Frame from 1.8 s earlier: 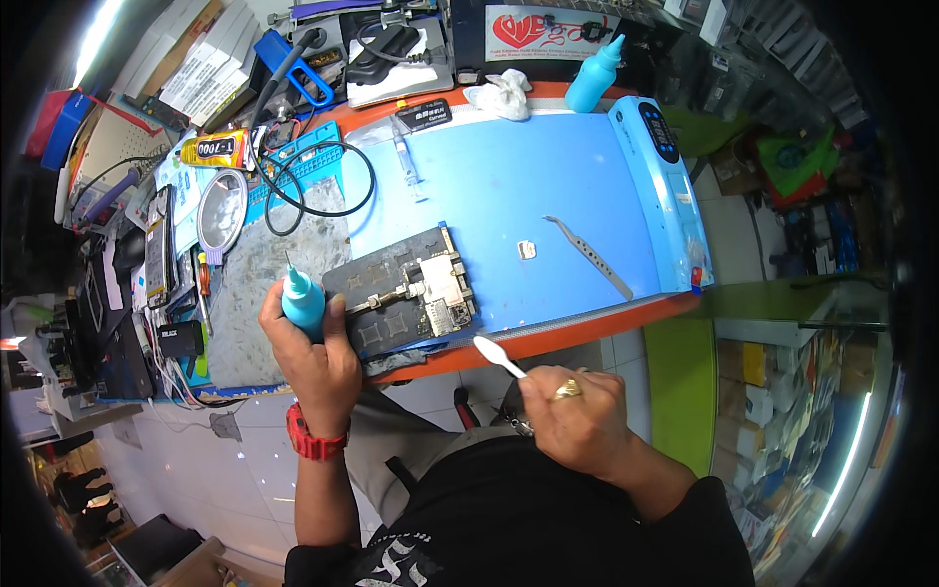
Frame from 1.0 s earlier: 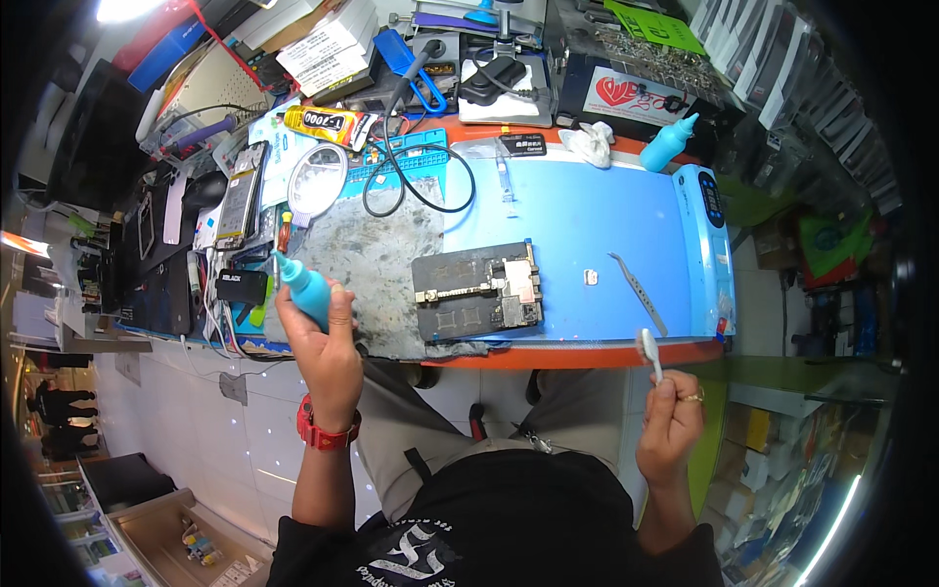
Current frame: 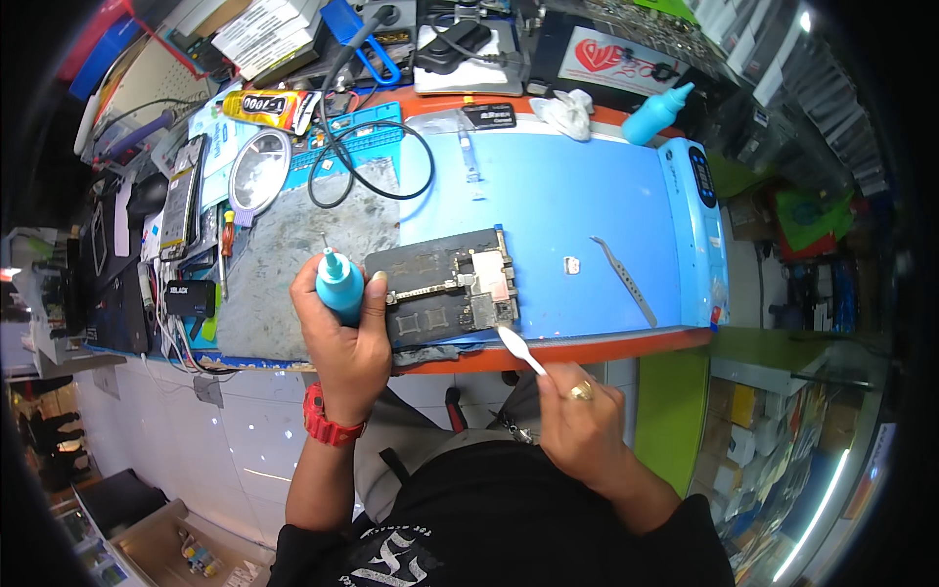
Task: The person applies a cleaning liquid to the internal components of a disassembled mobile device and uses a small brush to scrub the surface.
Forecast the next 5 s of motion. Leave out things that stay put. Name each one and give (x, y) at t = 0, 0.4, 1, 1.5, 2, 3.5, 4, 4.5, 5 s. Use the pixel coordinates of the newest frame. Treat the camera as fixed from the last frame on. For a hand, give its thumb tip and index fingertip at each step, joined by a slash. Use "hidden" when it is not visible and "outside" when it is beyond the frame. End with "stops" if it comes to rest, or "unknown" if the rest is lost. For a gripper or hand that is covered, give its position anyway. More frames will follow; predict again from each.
teal squeeze bottle with needle tip: (339, 286) (332, 287) (331, 289) (329, 289) (263, 271) stops
white toothbrush: (530, 360) (513, 337) (551, 350) (551, 342) (570, 341) (622, 319) (444, 294) (597, 334) (529, 360)
phone circuit board: (486, 288) (486, 288) (486, 288) (486, 288) (486, 288) (589, 320) (457, 294) stops
dark circuit board holder with metal clamp: (439, 288) (439, 288) (439, 288) (439, 288) (439, 288) (400, 255) (389, 198) (380, 204) (380, 204)
left hand: (376, 282)/(327, 252) (373, 281)/(323, 250) (371, 282)/(322, 252) (365, 281)/(322, 251) (300, 265)/(275, 249) (412, 313)/(356, 216) (406, 242)/(339, 177) (447, 350)/(433, 264) (447, 339)/(437, 255)
right hand: (538, 373)/(545, 372) (527, 361)/(534, 357) (555, 370)/(562, 364) (561, 362)/(563, 356) (531, 358)/(567, 323) (568, 366)/(605, 322) (460, 340)/(478, 284) (599, 353)/(602, 341) (525, 381)/(532, 360)

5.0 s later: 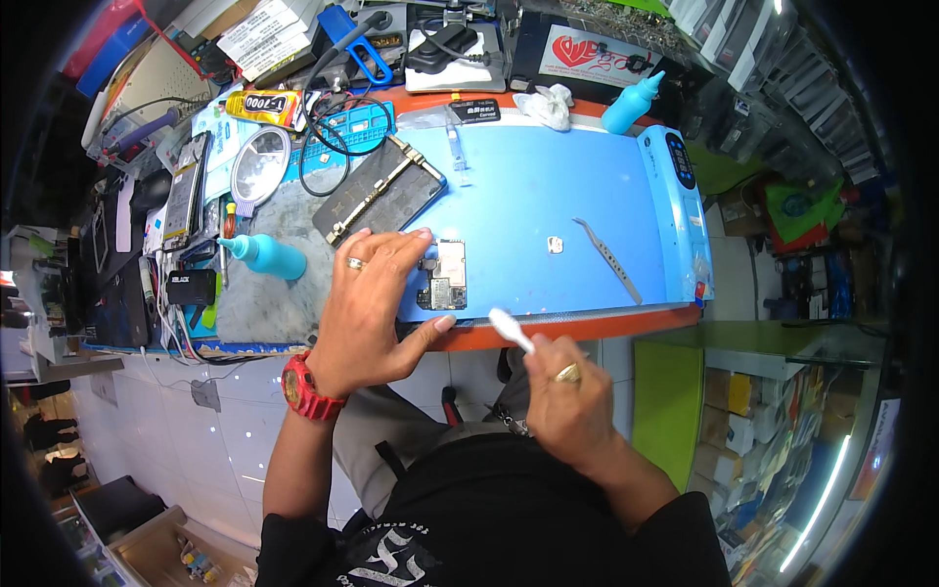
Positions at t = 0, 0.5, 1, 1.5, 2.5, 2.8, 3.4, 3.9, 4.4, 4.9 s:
white toothbrush: (522, 340) (519, 350) (505, 350) (481, 318) (481, 329) (479, 318) (515, 356) (513, 347) (479, 313) (472, 320)
right hand: (519, 361)/(525, 340) (521, 362)/(527, 346) (512, 361)/(517, 353) (489, 346)/(495, 330) (491, 354)/(497, 339) (484, 343)/(494, 323) (514, 376)/(524, 360) (513, 363)/(521, 349) (486, 345)/(493, 326) (477, 351)/(486, 326)

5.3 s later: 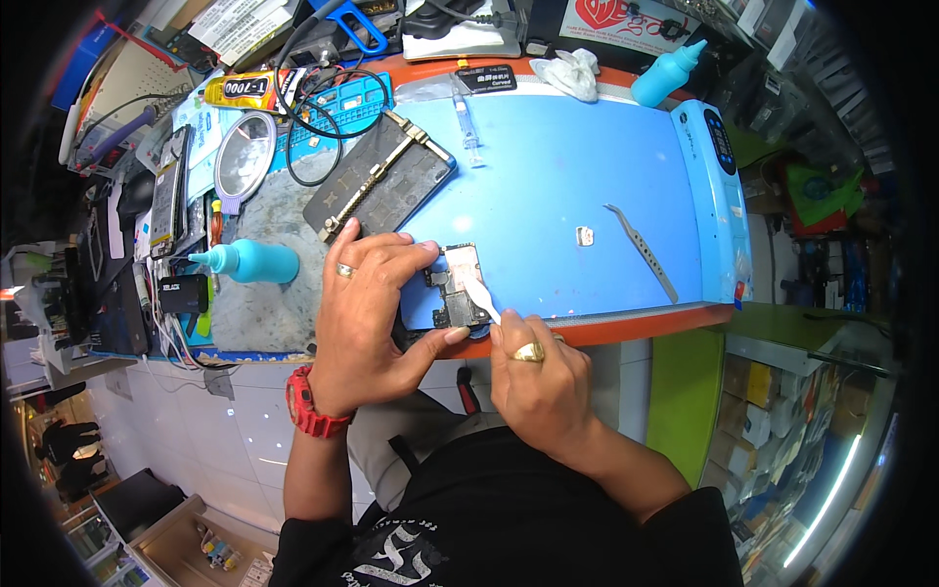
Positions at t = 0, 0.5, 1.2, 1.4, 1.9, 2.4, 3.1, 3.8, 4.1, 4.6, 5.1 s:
white toothbrush: (491, 310) (486, 324) (520, 365) (496, 311) (493, 318) (498, 334) (543, 371) (539, 355) (535, 354) (509, 344) (546, 352)
right hand: (496, 348)/(508, 327) (494, 353)/(502, 333) (516, 378)/(527, 362) (498, 343)/(508, 326) (494, 350)/(504, 329) (502, 358)/(512, 337) (538, 385)/(546, 371) (539, 368)/(546, 355) (534, 369)/(542, 354) (508, 357)/(521, 337) (546, 371)/(554, 357)

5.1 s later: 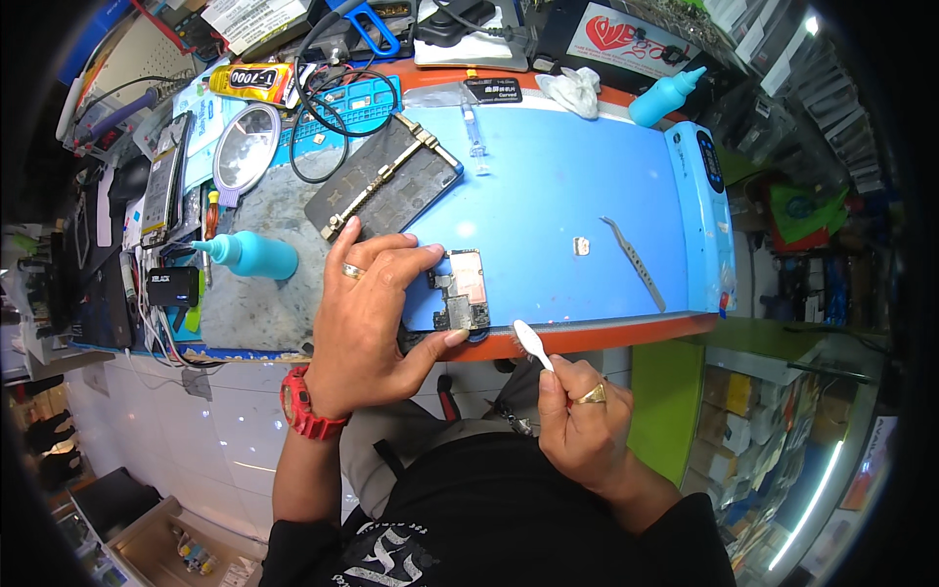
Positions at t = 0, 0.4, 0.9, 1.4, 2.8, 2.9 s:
white toothbrush: (541, 357) (533, 354) (510, 349) (495, 329) (487, 344) (494, 358)
right hand: (541, 375)/(549, 361) (532, 373)/(542, 361) (507, 370)/(518, 351) (501, 357)/(514, 335) (500, 368)/(506, 355) (509, 375)/(516, 362)

